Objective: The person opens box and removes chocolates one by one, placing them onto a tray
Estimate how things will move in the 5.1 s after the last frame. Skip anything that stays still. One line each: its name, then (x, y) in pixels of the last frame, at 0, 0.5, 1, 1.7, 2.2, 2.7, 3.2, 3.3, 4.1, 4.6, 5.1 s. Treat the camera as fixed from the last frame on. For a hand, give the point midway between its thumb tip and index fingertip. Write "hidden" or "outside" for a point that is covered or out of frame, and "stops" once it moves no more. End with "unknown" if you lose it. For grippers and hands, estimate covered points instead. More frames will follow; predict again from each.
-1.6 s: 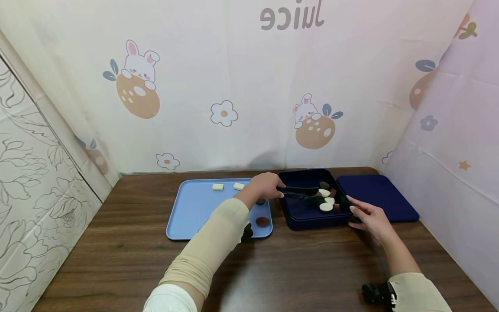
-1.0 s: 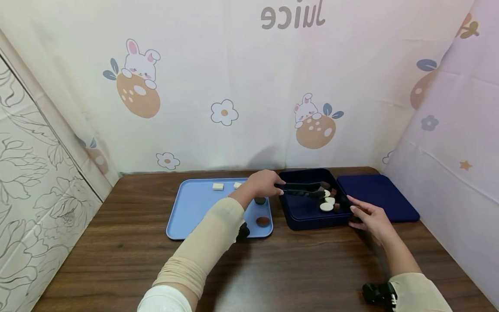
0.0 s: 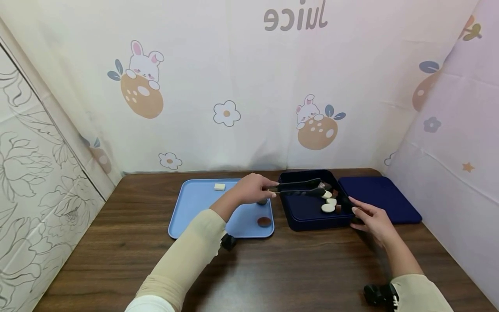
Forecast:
black tongs: (295, 188) (288, 191) (276, 196) (254, 200) (239, 204) (226, 208) (220, 208) (220, 208) (219, 206) (222, 202) (235, 206)
brown rectangular chocolate: (321, 185) (314, 187) (304, 189) (280, 192) (264, 195) (250, 200) (242, 199) stops
left hand: (285, 192) (277, 196) (266, 201) (244, 206) (229, 211) (216, 215) (211, 215) (211, 214) (211, 213) (213, 212) (227, 214)

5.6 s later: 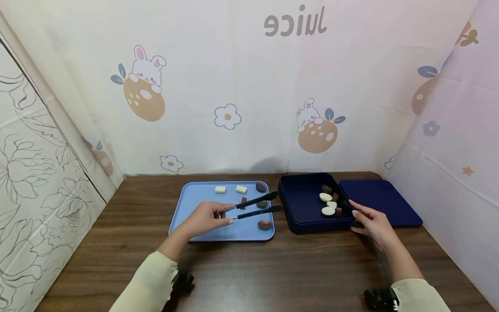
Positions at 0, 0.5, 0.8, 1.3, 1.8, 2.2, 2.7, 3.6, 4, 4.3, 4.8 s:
black tongs: (251, 207) (261, 205) (271, 203) (288, 198) (302, 197) (307, 194) (310, 193) (314, 192) (313, 191) (311, 190) (308, 188)
left hand: (243, 214) (255, 212) (263, 209) (279, 203) (293, 199) (301, 194) (305, 193) (309, 192) (307, 192) (306, 191) (301, 189)

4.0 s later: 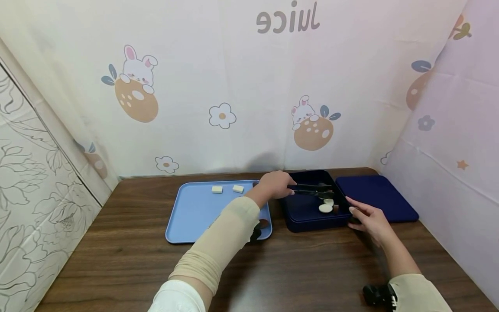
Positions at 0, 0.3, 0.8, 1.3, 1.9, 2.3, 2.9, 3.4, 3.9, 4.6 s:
black tongs: (310, 189) (308, 188) (304, 186) (301, 187) (296, 188) (288, 189) (267, 186) (245, 188) (229, 194) (207, 202)
brown rectangular chocolate: (331, 192) (329, 190) (328, 187) (326, 187) (322, 188) (315, 187) (294, 184) (272, 183) (255, 187) (233, 192)
left hand: (304, 190) (302, 189) (297, 187) (294, 190) (286, 192) (277, 192) (255, 191) (234, 196) (218, 203) (195, 212)

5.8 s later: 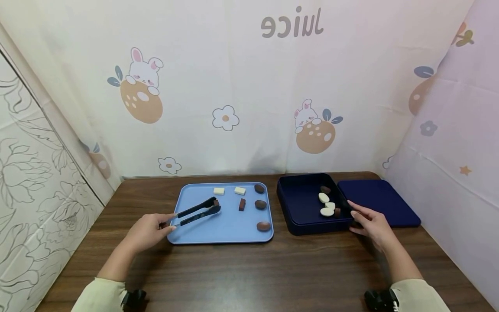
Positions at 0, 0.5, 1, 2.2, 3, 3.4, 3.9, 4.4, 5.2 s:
black tongs: (194, 212) (194, 211) (199, 207) (231, 215) (269, 220) (283, 217) (297, 212) (303, 210) (306, 208)
left hand: (183, 223) (183, 222) (186, 219) (221, 223) (259, 225) (273, 222) (285, 216) (294, 211) (299, 207)

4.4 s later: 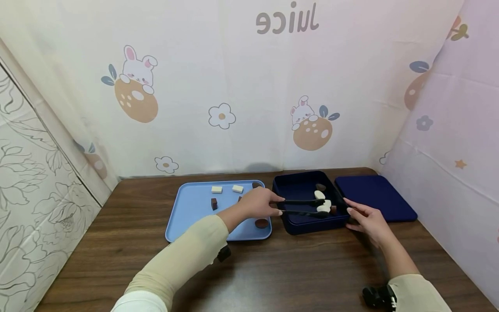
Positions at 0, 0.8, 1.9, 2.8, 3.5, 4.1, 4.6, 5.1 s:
black tongs: (301, 207) (303, 205) (306, 204) (294, 195) (276, 198) (258, 201) (246, 205) (235, 212)
white oval chocolate: (323, 209) (323, 208) (326, 204) (318, 195) (303, 196) (287, 198) (274, 200) (263, 206)
left hand: (292, 208) (297, 205) (297, 203) (281, 199) (264, 201) (247, 206) (233, 211) (223, 218)

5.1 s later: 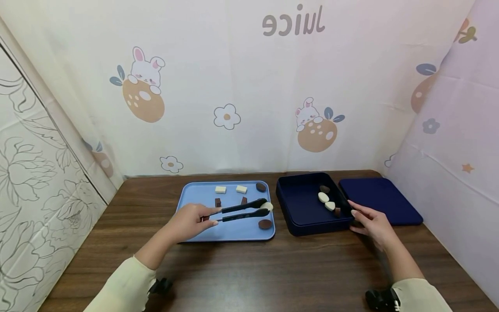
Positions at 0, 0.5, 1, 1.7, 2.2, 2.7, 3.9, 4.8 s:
black tongs: (239, 212) (230, 218) (220, 227) (217, 228) (217, 226) (224, 222) (261, 214) (278, 208)
white oval chocolate: (267, 206) (256, 212) (246, 220) (243, 222) (244, 222) (244, 222) (244, 222) hidden
left hand: (227, 218) (218, 225) (209, 232) (206, 234) (206, 233) (213, 231) (251, 221) (267, 213)

